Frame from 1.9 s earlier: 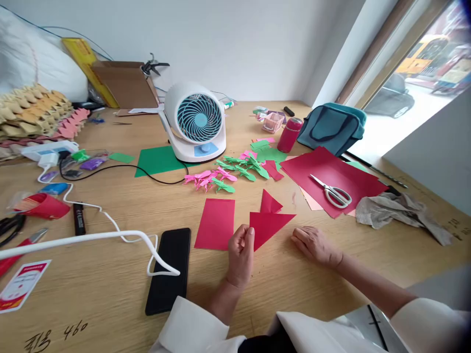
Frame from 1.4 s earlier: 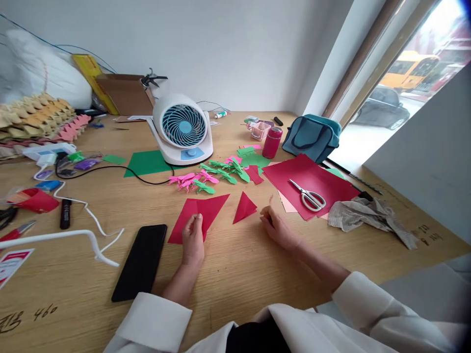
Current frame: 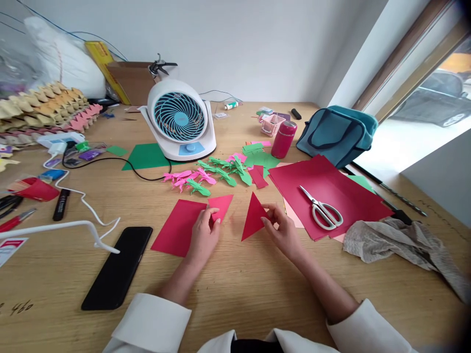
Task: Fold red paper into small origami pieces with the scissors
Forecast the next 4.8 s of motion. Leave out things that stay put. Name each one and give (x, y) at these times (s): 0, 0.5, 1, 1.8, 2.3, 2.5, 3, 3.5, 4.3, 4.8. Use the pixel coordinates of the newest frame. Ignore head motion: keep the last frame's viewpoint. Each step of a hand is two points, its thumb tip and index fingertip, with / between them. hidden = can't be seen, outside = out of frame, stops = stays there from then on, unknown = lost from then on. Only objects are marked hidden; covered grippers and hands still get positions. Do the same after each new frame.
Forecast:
red folded paper triangle: (220, 206) (235, 209) stops
red folded paper triangle: (253, 217) (247, 241) (246, 243) (246, 221) (246, 238) (246, 240) (244, 242) (244, 247) (257, 264) (262, 267)
left hand: (217, 220)/(219, 212) (234, 223)/(234, 210) (234, 225)/(234, 216) (230, 225)/(223, 221) (238, 234)/(235, 225) (241, 238)/(238, 230) (240, 234)/(237, 235) (241, 237)/(239, 240) (249, 254)/(264, 250) (253, 269)/(261, 268)
right hand: (264, 217)/(261, 208) (257, 242)/(250, 228) (257, 238)/(251, 227) (259, 232)/(261, 227) (256, 242)/(256, 239) (257, 240)/(254, 231) (259, 242)/(260, 236) (259, 241)/(259, 234) (259, 236)/(259, 237) (270, 247)/(264, 242)

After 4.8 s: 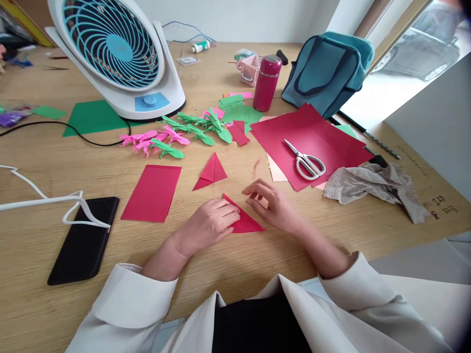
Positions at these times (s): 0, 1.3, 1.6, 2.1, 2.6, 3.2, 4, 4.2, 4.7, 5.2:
red folded paper triangle: (244, 221) (242, 222) (243, 222) (243, 222) (243, 224) (242, 226) (233, 217) (235, 218) (234, 214) (240, 215)
left hand: (234, 224)/(243, 221) (235, 211)/(235, 214) (234, 211)/(237, 210) (241, 214)/(241, 210) (244, 225)/(240, 215) (243, 223)/(237, 220) (233, 211)/(230, 216) (233, 213)/(230, 219) (231, 210)/(227, 216) (233, 214)/(233, 217)
right hand: (250, 201)/(243, 197) (257, 218)/(260, 223) (256, 217)/(259, 220) (255, 218)/(258, 220) (250, 226)/(254, 217) (253, 225)/(257, 223) (242, 210)/(245, 210) (245, 213)/(248, 212) (251, 201)/(254, 203) (253, 207)/(257, 212)

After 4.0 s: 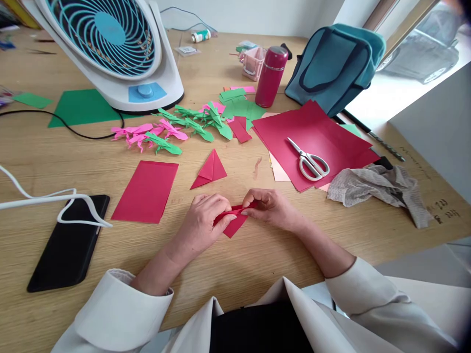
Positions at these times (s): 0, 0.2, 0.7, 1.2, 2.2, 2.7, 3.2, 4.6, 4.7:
right hand: (243, 212)/(246, 211) (246, 215)/(250, 214) (254, 203)/(256, 205) (255, 209)/(259, 214) (255, 211)/(253, 211) (254, 208)/(256, 209) (253, 202)/(256, 204) (252, 202)/(254, 207) (253, 201)/(254, 207)

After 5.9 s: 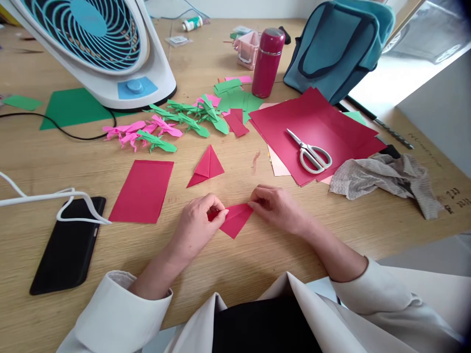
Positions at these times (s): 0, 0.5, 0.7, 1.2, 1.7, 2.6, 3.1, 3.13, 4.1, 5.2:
red folded paper triangle: (235, 219) (235, 223) (235, 223) (227, 217) (224, 218) (227, 217) (234, 217) (234, 217) (231, 220) (233, 223)
left hand: (223, 210)/(221, 213) (223, 213)/(226, 212) (224, 212)/(228, 213) (227, 238)/(236, 221) (226, 239)/(234, 223) (226, 238)/(236, 220) (225, 237)/(236, 220) (226, 237)/(236, 220) (227, 241)/(232, 221) (223, 223)/(220, 210)
right hand: (252, 204)/(255, 209) (251, 209)/(254, 207) (250, 208)/(249, 212) (251, 219)/(246, 221) (251, 222)/(241, 220) (256, 227)/(239, 217) (272, 219)/(259, 207) (271, 219)/(258, 207) (260, 225)/(246, 215) (261, 223)/(250, 218)

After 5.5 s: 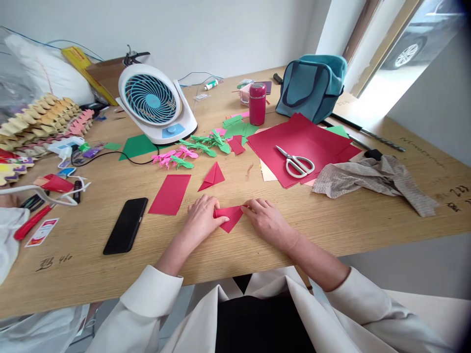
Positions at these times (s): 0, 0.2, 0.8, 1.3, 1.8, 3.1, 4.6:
red folded paper triangle: (230, 217) (230, 217) (232, 226) (234, 217) (236, 218) (242, 206) (234, 201)
left hand: (224, 217)/(219, 211) (224, 218)/(223, 212) (225, 222)/(225, 220) (236, 212)/(231, 215) (242, 207)/(238, 213) (243, 209)/(238, 213) (227, 198)/(222, 204)
right hand: (250, 216)/(242, 212) (250, 214)/(242, 210) (242, 223)/(244, 226) (242, 216)/(248, 222) (241, 215)/(248, 222) (242, 213)/(252, 218) (247, 206)/(255, 215)

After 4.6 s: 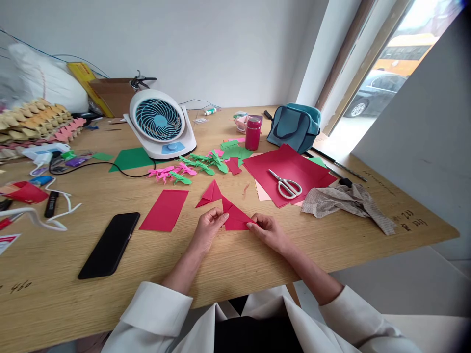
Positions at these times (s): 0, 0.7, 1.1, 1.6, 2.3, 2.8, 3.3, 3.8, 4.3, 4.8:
red folded paper triangle: (235, 218) (236, 215) (232, 200) (230, 207) (228, 211) (229, 210) (230, 211) stops
left hand: (230, 214)/(223, 221) (229, 215)/(223, 221) (222, 200)/(220, 204) (218, 199)/(222, 200) (224, 205)/(222, 198) (226, 208)/(228, 203) (226, 208)/(230, 204) (228, 209)/(232, 207) (227, 208)/(231, 210) (225, 209)/(229, 211)
right hand: (248, 223)/(254, 232) (254, 215)/(253, 222) (230, 206)/(230, 199) (232, 206)/(226, 203) (234, 197)/(232, 198) (229, 202)/(231, 208) (232, 198)/(236, 201) (232, 198)/(238, 203) (230, 202)/(234, 204) (230, 202)/(235, 205)

